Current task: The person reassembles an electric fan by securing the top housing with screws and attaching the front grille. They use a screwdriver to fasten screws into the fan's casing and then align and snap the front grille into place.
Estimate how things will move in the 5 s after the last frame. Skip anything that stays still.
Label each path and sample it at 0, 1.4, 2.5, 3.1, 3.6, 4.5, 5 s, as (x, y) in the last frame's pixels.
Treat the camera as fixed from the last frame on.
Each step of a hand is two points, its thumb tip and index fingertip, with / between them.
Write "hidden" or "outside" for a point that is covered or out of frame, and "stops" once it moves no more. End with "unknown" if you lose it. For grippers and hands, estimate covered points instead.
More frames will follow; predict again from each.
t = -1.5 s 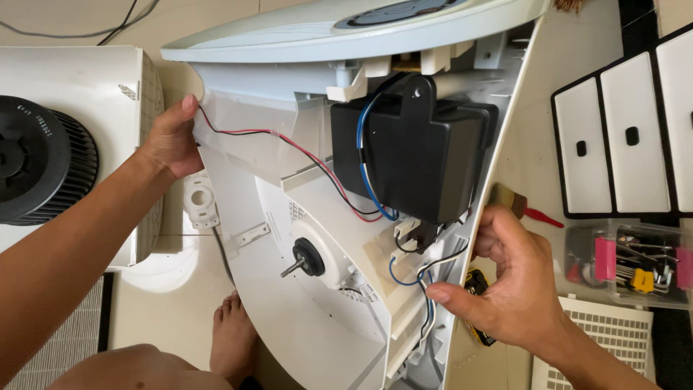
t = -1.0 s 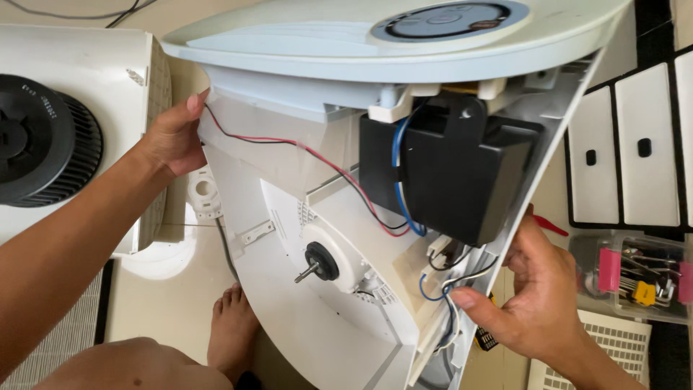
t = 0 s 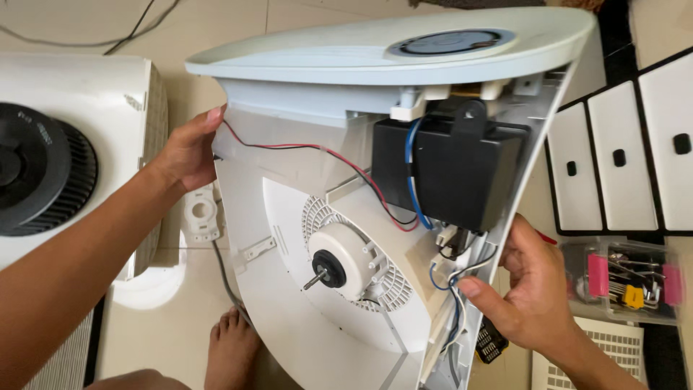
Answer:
white fan housing with pale blue top: (363, 206) (363, 203) (369, 220) (363, 225) (353, 227) (375, 214) (372, 193)
left hand: (218, 112)/(254, 106) (254, 114)/(271, 119) (497, 86)/(501, 78) (506, 89)/(512, 67) (525, 126)/(543, 66) (529, 97)/(480, 102) (521, 19)/(446, 64)
right hand: (463, 279)/(473, 222) (472, 236)/(472, 217) (470, 259)/(469, 214) (528, 104)/(526, 61) (517, 103)/(533, 44) (509, 140)/(518, 68) (465, 253)/(478, 141)

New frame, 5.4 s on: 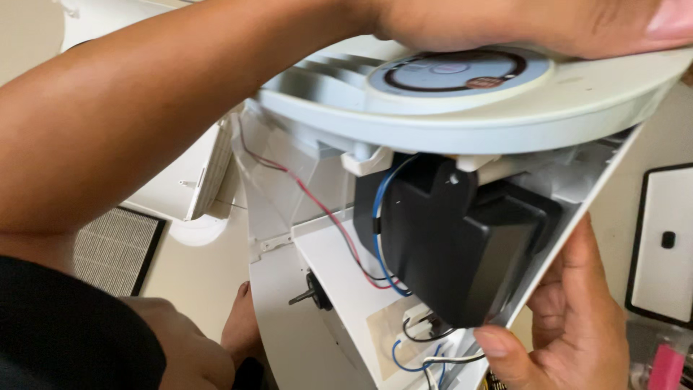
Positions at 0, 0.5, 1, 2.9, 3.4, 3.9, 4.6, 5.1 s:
white fan housing with pale blue top: (401, 217) (369, 242) (380, 237) (491, 211) (539, 189) (531, 188) (470, 135) (447, 120)
left hand: (639, 93)/(540, 109) (547, 67)/(554, 92) (526, 32)/(508, 90) unknown
right hand: (485, 325)/(563, 189) (465, 303)/(526, 198) (449, 306)/(538, 187) (428, 181)/(546, 190) (420, 169)/(503, 169) (421, 191)/(464, 177) (430, 223)/(442, 181) (585, 189)/(608, 192)

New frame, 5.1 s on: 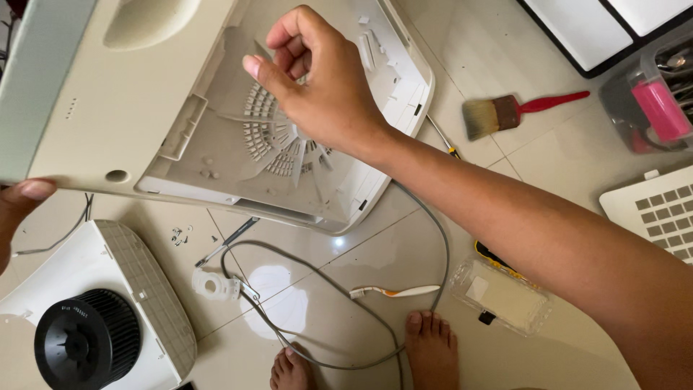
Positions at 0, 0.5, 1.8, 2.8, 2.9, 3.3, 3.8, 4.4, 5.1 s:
white fan housing with pale blue top: (222, 103) (179, 110) (148, 95) (213, 87) (211, 89) (200, 95) (242, 79) (271, 78) (246, 121)
left hand: (191, 254)/(189, 231) (97, 176)/(67, 99) (150, 180)/(103, 143) (191, 115)/(125, 68) (189, 113)/(121, 67) (158, 126)/(86, 72) (241, 61)/(193, 47) outside (420, 39)/outside
right hand: (243, 69)/(269, 50) (187, 95)/outside (199, 146)/(166, 75) (256, 39)/outside (245, 43)/outside (316, 15)/outside (365, 12)/outside (391, 23)/outside (364, 102)/outside

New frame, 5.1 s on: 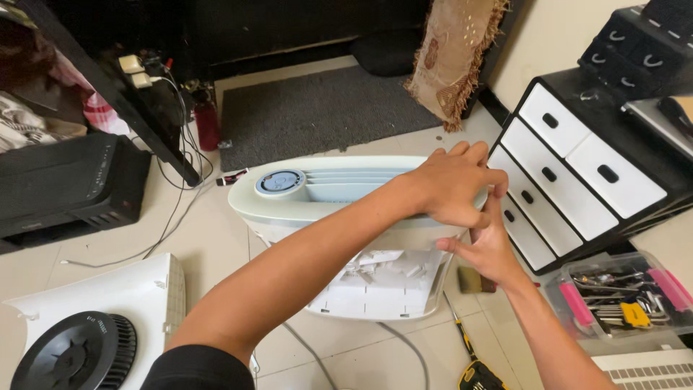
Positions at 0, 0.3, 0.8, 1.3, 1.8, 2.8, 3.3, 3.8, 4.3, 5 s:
white fan housing with pale blue top: (363, 233) (362, 241) (360, 248) (363, 240) (363, 236) (324, 243) (320, 243) (327, 242) (321, 241) (305, 234)
left hand: (482, 217)/(500, 190) (473, 227)/(480, 198) (474, 237)/(480, 207) (484, 229)/(477, 197) (457, 243)/(453, 188) (302, 251)/(302, 219) (296, 249)/(288, 203) (293, 252)/(267, 183) (288, 252)/(258, 184) (289, 238)/(255, 178)
right hand: (440, 241)/(479, 172) (459, 227)/(467, 190) (457, 248)/(471, 204) (459, 242)/(469, 211) (467, 242)/(474, 213) (319, 255)/(321, 217) (320, 248)/(325, 212) (287, 247)/(309, 220) (281, 248)/(302, 227) (272, 235)/(285, 210)

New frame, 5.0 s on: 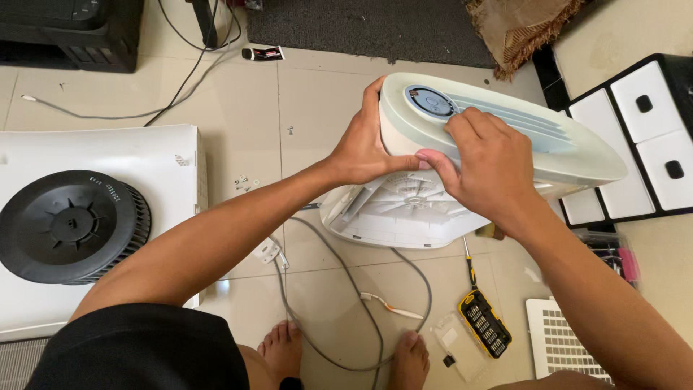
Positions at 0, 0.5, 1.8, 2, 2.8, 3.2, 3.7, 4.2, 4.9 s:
white fan housing with pale blue top: (455, 168) (455, 168) (464, 169) (472, 173) (469, 171) stops
left hand: (426, 166)/(390, 77) (430, 166)/(394, 76) (431, 160)/(397, 66) (437, 163)/(431, 85) (440, 169)/(445, 141) (441, 168)/(442, 144) (434, 169)/(437, 148) (431, 168)/(432, 151) (426, 157)/(430, 147)
right hand: (420, 157)/(450, 134) (456, 167)/(467, 130) (463, 152)/(472, 124) (459, 159)/(469, 129) (444, 174)/(454, 140) (444, 175)/(453, 143) (441, 175)/(453, 146) (440, 176)/(452, 146) (446, 173)/(453, 141)

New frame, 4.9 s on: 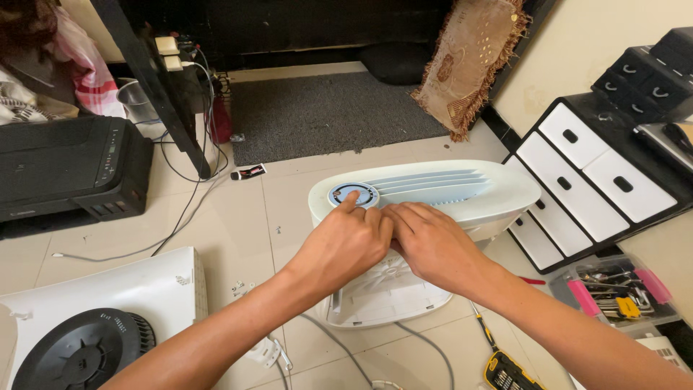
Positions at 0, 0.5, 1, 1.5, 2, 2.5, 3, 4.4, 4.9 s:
white fan housing with pale blue top: (406, 238) (412, 243) (412, 240) (417, 236) (416, 234) (420, 237) (421, 234) (416, 233) (392, 227)
left hand: (369, 235)/(370, 226) (366, 223)/(345, 178) (371, 254)/(330, 195) (366, 249)/(331, 193) (368, 242)/(328, 186) (394, 246)/(382, 222) (393, 244)/(391, 223) (402, 242)/(395, 219) (352, 246)/(346, 210)
right hand: (393, 243)/(389, 215) (390, 252)/(388, 221) (389, 247)/(388, 217) (402, 243)/(393, 210) (435, 234)/(428, 202) (452, 242)/(432, 207) (441, 241)/(433, 211) (456, 236)/(446, 205) (387, 245)/(386, 202)

